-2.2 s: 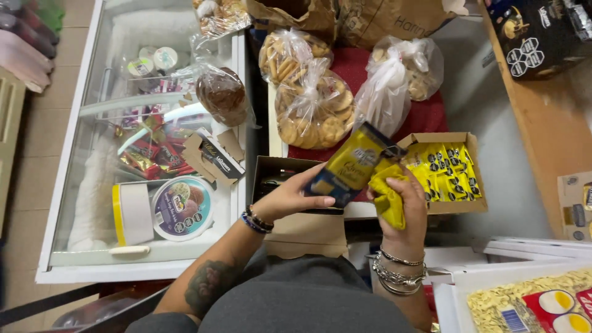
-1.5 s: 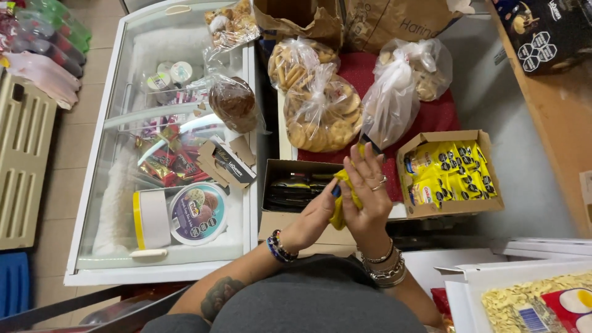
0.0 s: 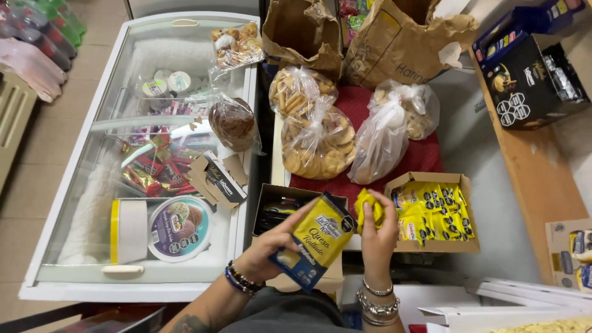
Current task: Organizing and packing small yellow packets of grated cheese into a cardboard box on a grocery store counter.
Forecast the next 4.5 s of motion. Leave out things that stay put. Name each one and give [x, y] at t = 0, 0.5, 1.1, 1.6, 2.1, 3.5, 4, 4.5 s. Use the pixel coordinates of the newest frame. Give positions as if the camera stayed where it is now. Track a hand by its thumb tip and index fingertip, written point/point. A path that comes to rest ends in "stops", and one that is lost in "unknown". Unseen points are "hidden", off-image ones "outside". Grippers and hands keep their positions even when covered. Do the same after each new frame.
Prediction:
yellow and blue grated cheese packet: [314, 242] [311, 235] [320, 231] [294, 213] [280, 192] [301, 189] hidden hidden
yellow cleaning cloth: [368, 209] [355, 234] [338, 240] [386, 227] [302, 251] [350, 222] [364, 215] [353, 214]
left hand: [300, 248]/[319, 200] [297, 232]/[307, 202] [308, 223]/[307, 202] [276, 186]/[284, 171] [273, 170]/[296, 168] [294, 186]/[292, 179] [273, 213]/[270, 207] [306, 207]/[288, 207]
right hand: [367, 204]/[371, 194] [371, 218]/[352, 210] [325, 239]/[326, 236] [399, 216]/[387, 208] [285, 248]/[284, 213] [342, 214]/[347, 195] [360, 204]/[366, 199] [358, 201]/[360, 200]

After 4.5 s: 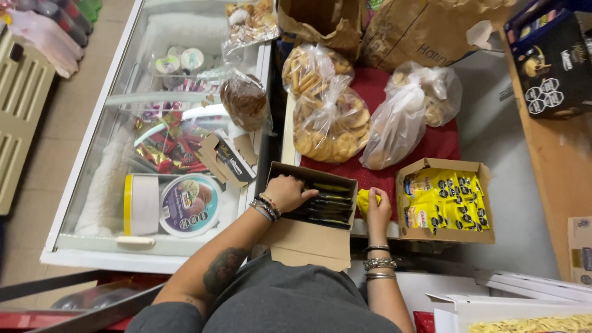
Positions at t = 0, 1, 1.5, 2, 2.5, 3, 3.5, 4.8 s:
yellow cleaning cloth: [366, 201] [353, 198] [353, 198] [353, 198] [353, 198] [353, 198] [353, 198] hidden
grated cheese cardboard box: [313, 198] [303, 183] [301, 190] [305, 192] [305, 189] [303, 192] [295, 191] [298, 200]
La Paulina cardboard lid flap: [308, 244] [306, 200] [302, 198] [304, 199] [304, 199] [306, 198] [311, 193] [342, 172]
left hand: [318, 191]/[299, 191] [268, 207]/[270, 191] [271, 201]/[277, 185] [274, 220]/[279, 188] [277, 222]/[278, 193] [275, 186]/[271, 184] [296, 220]/[287, 235] [280, 171]/[279, 171]
right hand: [371, 188]/[373, 187] [366, 209]/[359, 205] [336, 227]/[340, 194] [333, 230]/[344, 182] [337, 238]/[353, 184] [351, 216]/[360, 190] [317, 211]/[339, 186] [382, 194]/[382, 194]

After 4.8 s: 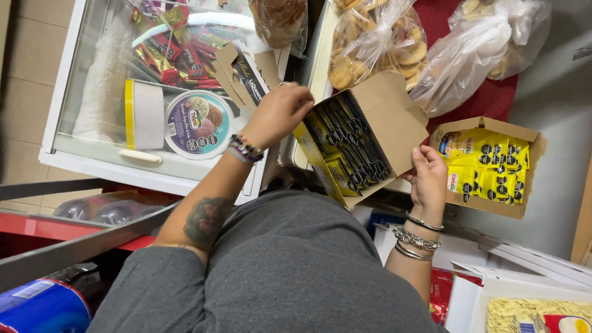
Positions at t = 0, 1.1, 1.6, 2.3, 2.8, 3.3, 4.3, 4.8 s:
left hand: [313, 105]/[312, 104] [364, 124]/[369, 77] [365, 124]/[371, 78] [363, 113]/[365, 61] [374, 130]/[371, 68] [376, 138]/[379, 74] [382, 161]/[397, 98] [387, 167]/[401, 104]
right hand: [418, 149]/[418, 149] [380, 158]/[395, 140] [378, 160]/[390, 145] [381, 155]/[392, 140] [384, 154]/[395, 139] [384, 152]/[397, 136] [390, 144]/[400, 134] [391, 143]/[402, 134]

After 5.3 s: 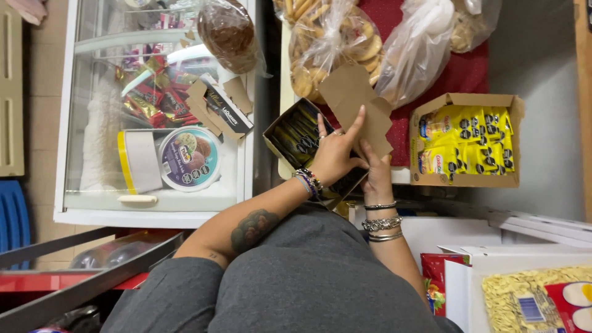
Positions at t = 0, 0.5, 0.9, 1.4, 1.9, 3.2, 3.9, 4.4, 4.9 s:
grated cheese cardboard box: [314, 151] [312, 152] [310, 150] [299, 164] [299, 164] [313, 146] [311, 148] [310, 149] [307, 157]
La Paulina cardboard lid flap: [357, 108] [361, 110] [382, 101] [418, 95] [325, 139] [286, 171] [278, 171] [358, 123] [342, 138]
left hand: [367, 170]/[364, 107] [370, 169]/[367, 110] [370, 164]/[377, 125] [267, 114]/[263, 78] [273, 131]/[275, 115] [258, 147]/[266, 147] [253, 149]/[265, 147] [263, 131]/[261, 112] [314, 171]/[350, 145]
right hand: [363, 133]/[373, 127] [364, 133]/[378, 127] [378, 129]/[382, 127] [406, 133]/[388, 143] [355, 164]/[357, 167] [325, 208]/[309, 189] [323, 208]/[311, 193] [364, 173]/[377, 170] [324, 182]/[339, 152]

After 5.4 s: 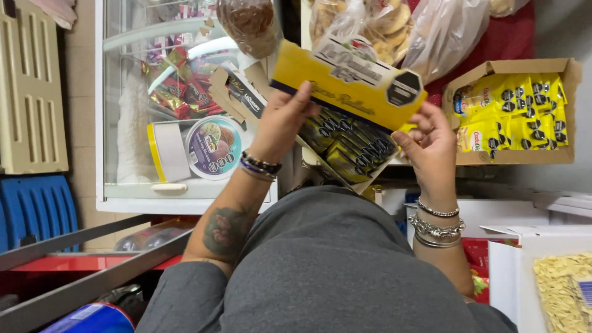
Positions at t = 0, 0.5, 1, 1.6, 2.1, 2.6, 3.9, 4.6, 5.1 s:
grated cheese cardboard box: [350, 141] [317, 138] [345, 134] [345, 134] [346, 138] [334, 137] [323, 117] [337, 113] [333, 118]
La Paulina cardboard lid flap: [350, 83] [432, 60] [403, 91] stops
stack of grated cheese packets: hidden [357, 154] [357, 154] [357, 154] [356, 150] [343, 157] [379, 111] [369, 127] [368, 125]
left hand: [307, 88]/[317, 86] [305, 107]/[310, 102] [312, 119]/[341, 96] [335, 111]/[333, 116] [313, 132]/[334, 109] [314, 142]/[331, 111] [331, 135]/[348, 85] [331, 131]/[361, 99] [343, 116]/[352, 115]
right hand: [394, 132]/[414, 105] [439, 107]/[443, 109] [425, 122]/[450, 115] [353, 168]/[367, 143] [350, 170]/[362, 147] [348, 169]/[359, 168] [382, 116]/[385, 120] [368, 136]/[366, 165] [365, 132]/[364, 154]

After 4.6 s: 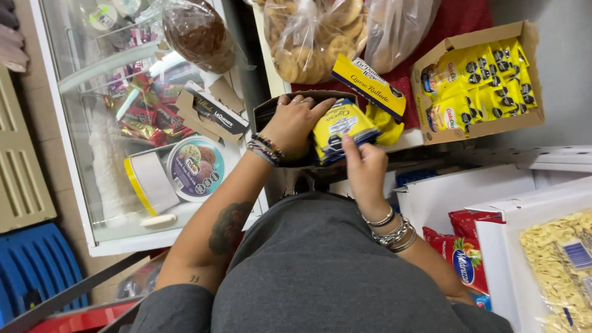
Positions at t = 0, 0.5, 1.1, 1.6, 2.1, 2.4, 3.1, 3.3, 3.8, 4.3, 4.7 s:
grated cheese cardboard box: [305, 130] [307, 129] [308, 131] [311, 132] [311, 138] [327, 141] [320, 136] [316, 133] [318, 134] [312, 131] [306, 138]
stack of grated cheese packets: [342, 131] [341, 129] [328, 133] [325, 134] [327, 137] [337, 147] hidden hidden hidden hidden hidden
stack of grated cheese packets: [297, 134] [297, 134] [297, 134] [293, 136] [295, 138] [307, 137] [297, 136] [292, 135] [284, 136] [274, 135] [267, 143]
left hand: [308, 138]/[331, 101] [317, 119]/[326, 116] [301, 154]/[290, 107] [290, 144]/[287, 116] [287, 123]/[288, 125] [294, 123]/[297, 123] [301, 116]/[299, 114] [304, 127]/[300, 108] [293, 144]/[290, 114] [290, 134]/[277, 101] [257, 118]/[273, 98]
right hand: [344, 139]/[348, 167] [340, 135]/[344, 156] [310, 152]/[320, 129] [310, 151]/[320, 133] [309, 155]/[319, 139] [303, 161]/[327, 148] [327, 121]/[326, 119] [320, 115]/[320, 118] [299, 121]/[304, 120] [294, 125]/[299, 124] [294, 124]/[303, 122]

